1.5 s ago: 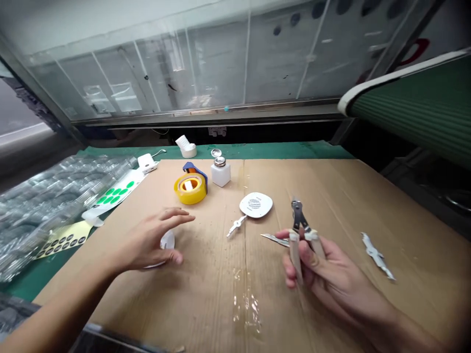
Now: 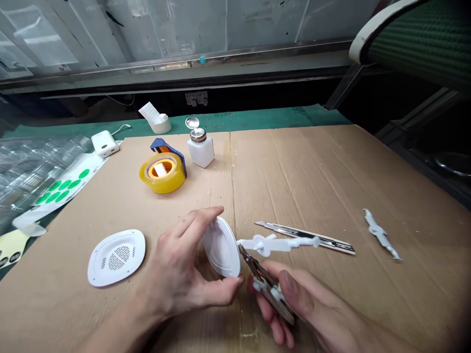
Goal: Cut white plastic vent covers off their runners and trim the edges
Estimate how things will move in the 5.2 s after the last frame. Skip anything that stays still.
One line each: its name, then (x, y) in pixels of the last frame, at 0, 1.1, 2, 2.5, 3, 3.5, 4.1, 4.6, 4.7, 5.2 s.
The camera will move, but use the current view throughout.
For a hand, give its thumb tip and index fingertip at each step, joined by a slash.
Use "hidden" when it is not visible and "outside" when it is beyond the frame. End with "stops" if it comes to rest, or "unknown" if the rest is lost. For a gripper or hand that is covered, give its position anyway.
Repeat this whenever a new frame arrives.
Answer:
white oval vent cover: (117, 258) (117, 258) (117, 258) (117, 258) (117, 258) (134, 251) (170, 236) (177, 240) (177, 248) (168, 261)
white oval vent cover: (222, 247) (224, 251) (203, 230) (156, 226) hidden hidden (129, 264) (150, 260) (152, 265) (138, 287)
white plastic runner: (277, 243) (285, 257) (278, 234) (272, 240) (334, 206) (362, 219) stops
cream-handled cutting pliers: (266, 284) (265, 282) (273, 271) (244, 294) (244, 294) (246, 253) (252, 254) stops
slim utility knife: (308, 237) (308, 237) (308, 237) (308, 237) (308, 237) (308, 237) (291, 216) (303, 224) (307, 244) (294, 229)
left hand: (230, 271)/(222, 211) (237, 275)/(228, 213) (209, 251)/(205, 197) (131, 190)/(185, 186) unknown
right hand: (272, 267)/(263, 309) (270, 278)/(276, 317) (270, 289)/(260, 286) (287, 243)/(262, 233) (333, 204)/(332, 208) (252, 273)/(257, 266) (297, 218)/(295, 218) (316, 238)/(317, 249) (317, 247)/(318, 255) (305, 231)/(299, 234)

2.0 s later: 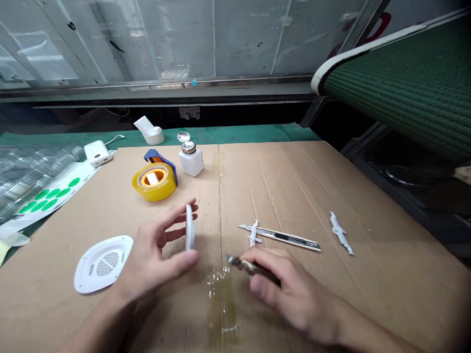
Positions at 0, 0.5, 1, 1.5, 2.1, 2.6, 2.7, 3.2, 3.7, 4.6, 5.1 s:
white oval vent cover: (104, 264) (104, 264) (104, 264) (122, 254) (160, 233) (162, 239) (162, 245) (150, 258) (161, 267) (203, 291) (202, 294)
white oval vent cover: (190, 229) (149, 225) hidden hidden (128, 251) (143, 255) (144, 260) (132, 278) (139, 298) hidden hidden
white plastic runner: (254, 233) (252, 240) (304, 210) (326, 220) stops
cream-handled cutting pliers: (252, 268) (227, 291) (227, 291) (230, 254) (236, 255) stops
slim utility knife: (282, 237) (282, 237) (282, 237) (282, 237) (270, 220) (281, 227) (283, 245) (273, 232) (317, 251) (264, 259) (266, 258)
left hand: (195, 247)/(194, 202) (129, 194)/(177, 192) unknown
right hand: (244, 277)/(239, 280) (264, 242)/(243, 234) (300, 208)/(300, 211) (235, 271)/(239, 265) (275, 222)/(274, 222) (291, 239)/(292, 249) (291, 247)/(292, 254) (282, 233)/(277, 236) (305, 249)/(297, 247) (237, 285)/(247, 285) (238, 281)/(252, 285)

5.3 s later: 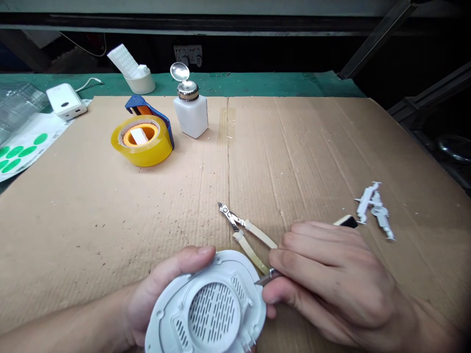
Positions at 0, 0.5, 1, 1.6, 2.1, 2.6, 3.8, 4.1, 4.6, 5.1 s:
white oval vent cover: (210, 309) (211, 309) (211, 313) (218, 332) (166, 212) (133, 219) stops
white oval vent cover: hidden hidden hidden outside (147, 217) outside (200, 333) (198, 333) (197, 338) (202, 338)
slim utility knife: (302, 253) (298, 253) (289, 253) (289, 243) (308, 196) (310, 188) (299, 263) (296, 263) (292, 265) (264, 276)
left hand: (218, 250)/(272, 306) (216, 247)/(265, 317) (217, 246)/(265, 332) (223, 258)/(280, 352) (166, 243)/(165, 194) (106, 253)/(242, 293) (219, 238)/outside (222, 251)/outside (221, 254)/outside (226, 254)/outside
right hand: (261, 283)/(276, 281) (256, 280)/(276, 284) (256, 290)/(267, 274) (262, 234)/(273, 251) (299, 190)/(288, 172) (296, 192)/(294, 174) (256, 299)/(268, 288) (254, 298)/(268, 290) (246, 297)/(266, 292) (246, 292)/(256, 274)

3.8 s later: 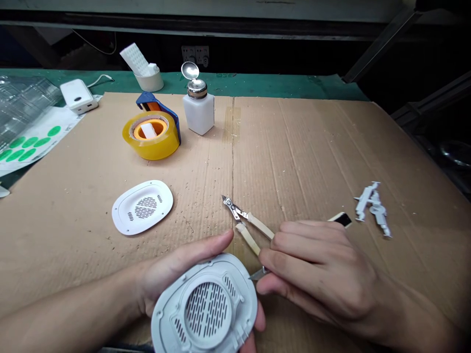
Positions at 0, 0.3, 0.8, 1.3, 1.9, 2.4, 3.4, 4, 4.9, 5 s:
white oval vent cover: (205, 308) (203, 308) (202, 313) (206, 313) (209, 314) (205, 316) (206, 321) (207, 324) (204, 341) (205, 338)
slim utility knife: (298, 248) (295, 249) (291, 250) (264, 261) (291, 233) (286, 260) (288, 257) (259, 286) (318, 220) (314, 207)
left hand: (222, 227)/(264, 335) (226, 239)/(259, 334) (225, 242)/(256, 334) (230, 241)/(259, 335) (227, 237)/(260, 336) (230, 236)/(259, 341) (235, 246)/(257, 342) (237, 243)/outside (234, 249)/outside (235, 248)/outside
right hand: (258, 279)/(269, 273) (256, 279)/(269, 275) (249, 278)/(267, 277) (248, 274)/(257, 260) (266, 219)/(276, 235) (252, 292)/(259, 271) (249, 291)/(273, 277) (247, 298)/(260, 277) (303, 198)/(292, 183) (304, 194)/(295, 170)

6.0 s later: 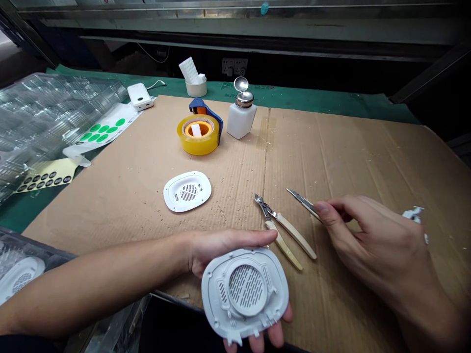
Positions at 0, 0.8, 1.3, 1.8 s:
white oval vent cover: (245, 291) (248, 291) (256, 291) (254, 287)
left hand: (269, 228)/(288, 320) (273, 225)/(294, 328) (279, 221)/(292, 282) (279, 220)/(296, 286)
right hand: (317, 205)/(325, 214) (305, 244)/(292, 221) (275, 311)/(245, 272) (263, 335)/(239, 266)

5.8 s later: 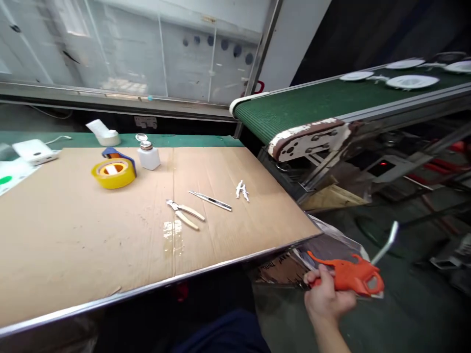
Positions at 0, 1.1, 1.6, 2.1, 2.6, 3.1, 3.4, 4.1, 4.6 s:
white oval vent cover: hidden hidden outside (146, 222) (133, 234) (133, 234) (133, 234) (130, 230) (127, 223)
small white sponge block: (111, 170) (111, 170) (115, 161) (119, 151) (124, 142) (154, 138) (151, 140) (174, 155) (182, 175)

